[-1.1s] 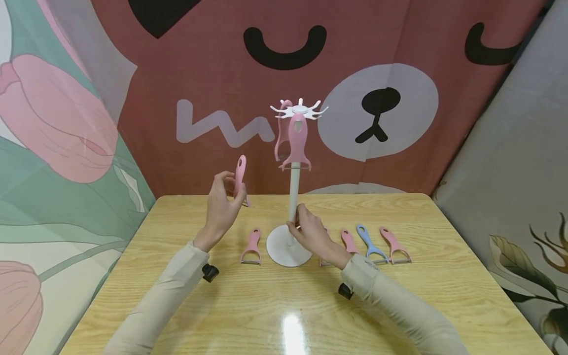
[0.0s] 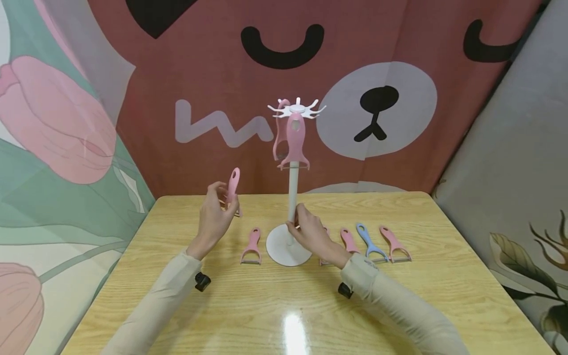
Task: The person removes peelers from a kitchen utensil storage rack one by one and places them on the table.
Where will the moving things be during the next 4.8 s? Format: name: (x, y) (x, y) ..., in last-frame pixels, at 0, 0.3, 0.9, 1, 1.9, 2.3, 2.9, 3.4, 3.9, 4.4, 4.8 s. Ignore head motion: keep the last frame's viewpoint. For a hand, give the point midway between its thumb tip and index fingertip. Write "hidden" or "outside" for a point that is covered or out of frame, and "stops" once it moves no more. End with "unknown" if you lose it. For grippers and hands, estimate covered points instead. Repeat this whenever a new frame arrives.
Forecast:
pink peeler: (233, 192) (232, 194) (225, 198) (224, 199) (223, 207) (223, 213) (225, 222) (226, 230) (228, 239) (229, 242) (228, 244)
left hand: (233, 191) (231, 193) (227, 198) (226, 198) (224, 205) (225, 212) (227, 221) (228, 228) (230, 236) (231, 246) (231, 247)

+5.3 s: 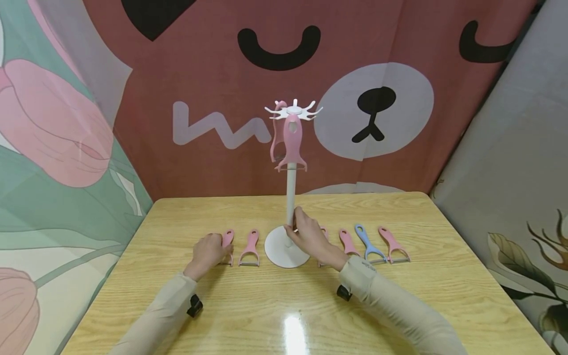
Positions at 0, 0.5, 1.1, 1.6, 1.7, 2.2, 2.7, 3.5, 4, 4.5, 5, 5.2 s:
left hand: (228, 250) (225, 244) (223, 232) (226, 229) (228, 229) (231, 227) (236, 221) (245, 206) (251, 195) (254, 181) (253, 176) (255, 169)

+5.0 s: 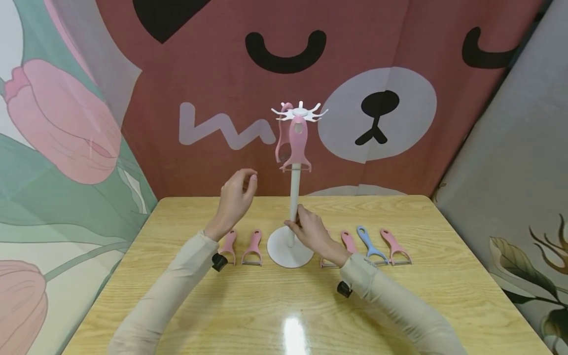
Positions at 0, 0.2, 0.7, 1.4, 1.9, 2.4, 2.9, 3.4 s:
left hand: (258, 175) (260, 169) (263, 149) (273, 131) (279, 128) stops

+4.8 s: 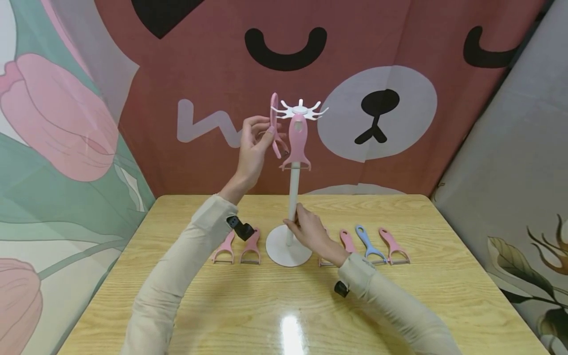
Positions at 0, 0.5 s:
pink peeler: (274, 125) (271, 136)

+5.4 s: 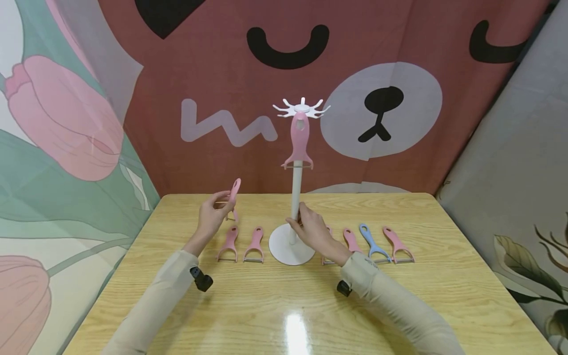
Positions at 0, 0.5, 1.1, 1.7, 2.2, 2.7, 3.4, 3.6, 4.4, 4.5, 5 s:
pink peeler: (233, 199) (224, 204) (218, 213) (213, 223) (208, 230) (206, 234) (207, 240) (207, 241) stops
left hand: (234, 197) (227, 202) (220, 210) (215, 219) (210, 227) (208, 233) (209, 238) (210, 238) (209, 238) (209, 237) (208, 232)

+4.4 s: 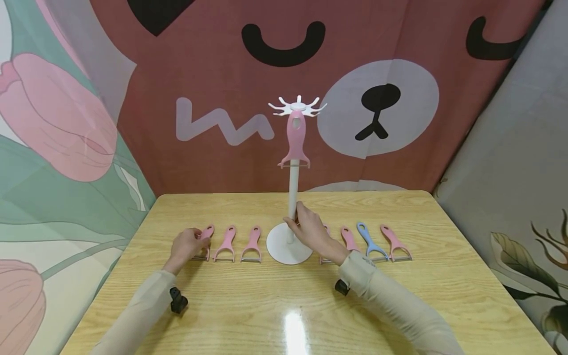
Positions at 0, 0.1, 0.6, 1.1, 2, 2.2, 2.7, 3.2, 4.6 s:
pink peeler: (296, 140) (296, 140) (296, 140) (296, 140) (288, 141) (286, 140) stops
left hand: (206, 238) (205, 237) (204, 232) (206, 229) (213, 222) (214, 221) (219, 219) (223, 216) (237, 199)

